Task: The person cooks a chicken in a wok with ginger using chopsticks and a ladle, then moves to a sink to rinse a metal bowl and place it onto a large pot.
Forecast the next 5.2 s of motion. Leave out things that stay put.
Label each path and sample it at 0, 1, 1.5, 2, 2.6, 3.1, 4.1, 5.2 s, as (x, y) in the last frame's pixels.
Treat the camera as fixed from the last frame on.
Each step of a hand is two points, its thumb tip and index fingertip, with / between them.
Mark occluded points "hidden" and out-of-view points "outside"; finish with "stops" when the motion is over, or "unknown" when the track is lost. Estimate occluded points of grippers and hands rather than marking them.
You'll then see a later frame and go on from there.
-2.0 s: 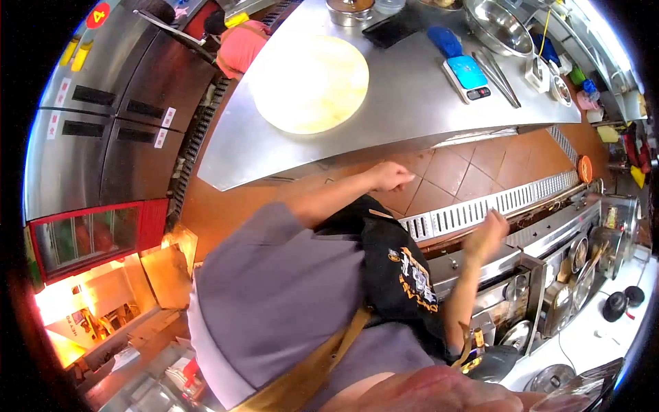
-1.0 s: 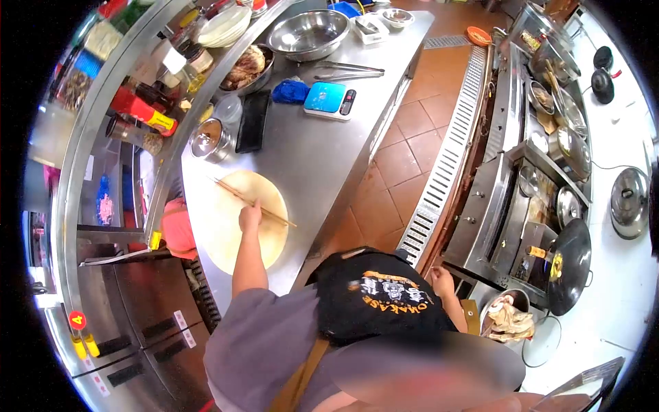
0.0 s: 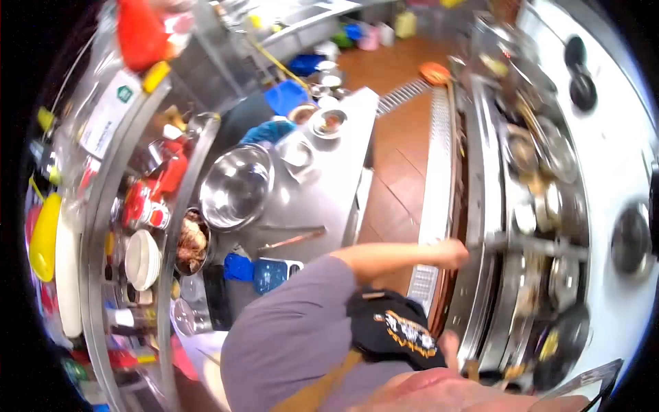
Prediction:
large steel bowl: hidden (333, 80) (333, 80) (333, 80) (332, 80) (340, 81) (345, 91) (302, 14)
small white bowl: hidden (332, 83) (332, 83) (332, 83) (332, 83) (336, 83) (328, 106) (318, 61)
left hand: (457, 266)/(459, 262) (406, 84)/(404, 87) (365, 95)/(366, 98) (354, 89)/(354, 93) (338, 83)/(341, 83) (344, 78)/(345, 81) (358, 87)/(359, 90) (305, 13)/(305, 14)
right hand: (441, 334)/(440, 336) (451, 103)/(452, 106) (428, 57)/(430, 59) (374, 33)/(375, 35) (350, 58)/(350, 59) (342, 76)/(343, 78) (330, 97)/(330, 98) outside

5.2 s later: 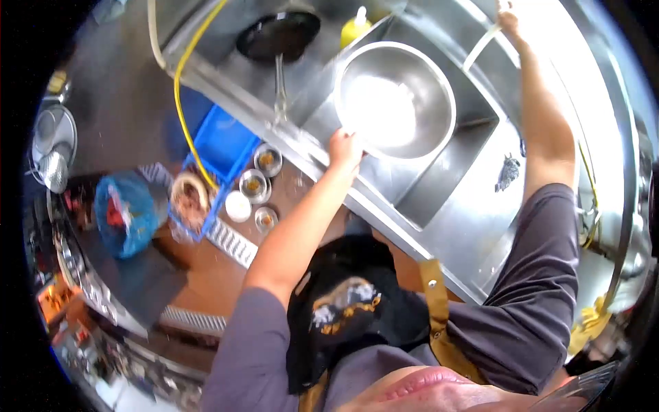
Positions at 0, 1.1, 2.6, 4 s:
large steel bowl: (394, 101) (399, 115) (461, 142) hidden
left hand: (364, 127)/(363, 125) (378, 140)/(382, 141) (436, 180)/(445, 186) unknown
right hand: (496, 5)/(506, 1) (507, 20)/(512, 11) (487, 46)/(484, 24) unknown

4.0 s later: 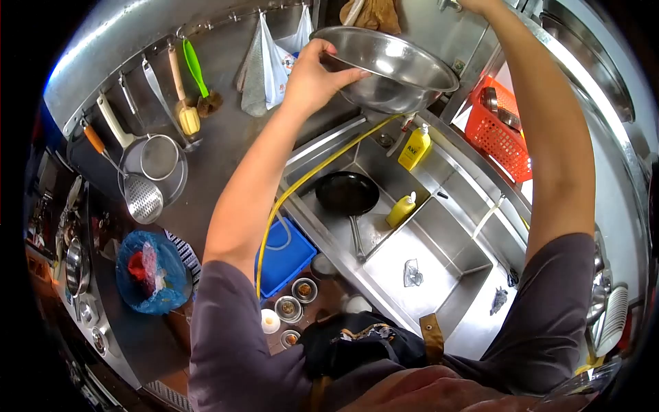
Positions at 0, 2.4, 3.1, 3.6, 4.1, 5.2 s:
large steel bowl: (385, 70) hidden (384, 68) (394, 74) (379, 76) (349, 69)

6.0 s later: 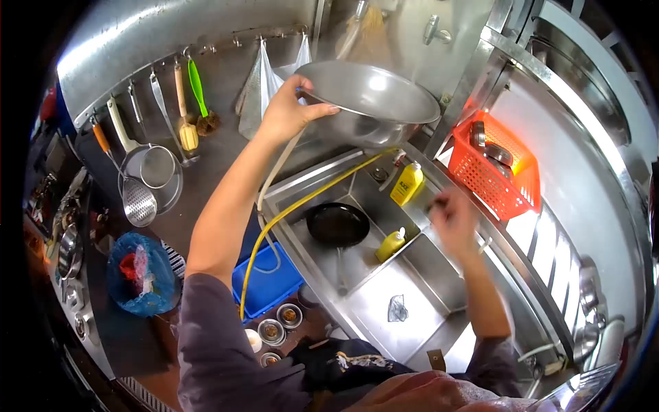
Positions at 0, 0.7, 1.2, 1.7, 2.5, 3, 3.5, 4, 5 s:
large steel bowl: (369, 102) (344, 99) (344, 99) (344, 100) (346, 100) (347, 99) (346, 100) stops
small black tap handle: (437, 203) (436, 8) (429, 10) hidden hidden hidden hidden hidden hidden
right hand: (435, 208)/(440, 194) (428, 9)/(423, 3) (422, 10)/(425, 9) (421, 13)/(421, 10) (415, 19)/(422, 13) (420, 17)/(427, 10) (421, 16)/(427, 11) (425, 18)/(430, 12) (418, 19)/(425, 12)

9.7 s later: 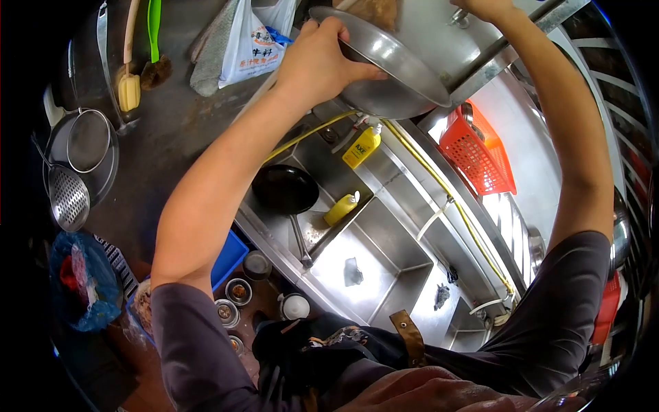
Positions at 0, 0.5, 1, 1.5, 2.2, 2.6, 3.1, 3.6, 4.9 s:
large steel bowl: (382, 63) (382, 63) (382, 62) (387, 62) (398, 67) (396, 66) stops
small black tap handle: hidden hidden (470, 1) (485, 15) (479, 15) hidden hidden hidden hidden
right hand: (459, 3)/(468, 1) (464, 10)/(467, 6) (465, 3)/(474, 1) (491, 20)/(497, 19) (486, 20)/(491, 20) (483, 16)/(487, 20) (471, 21)/(473, 25) (470, 17)/(472, 28) (463, 8)/(464, 8)

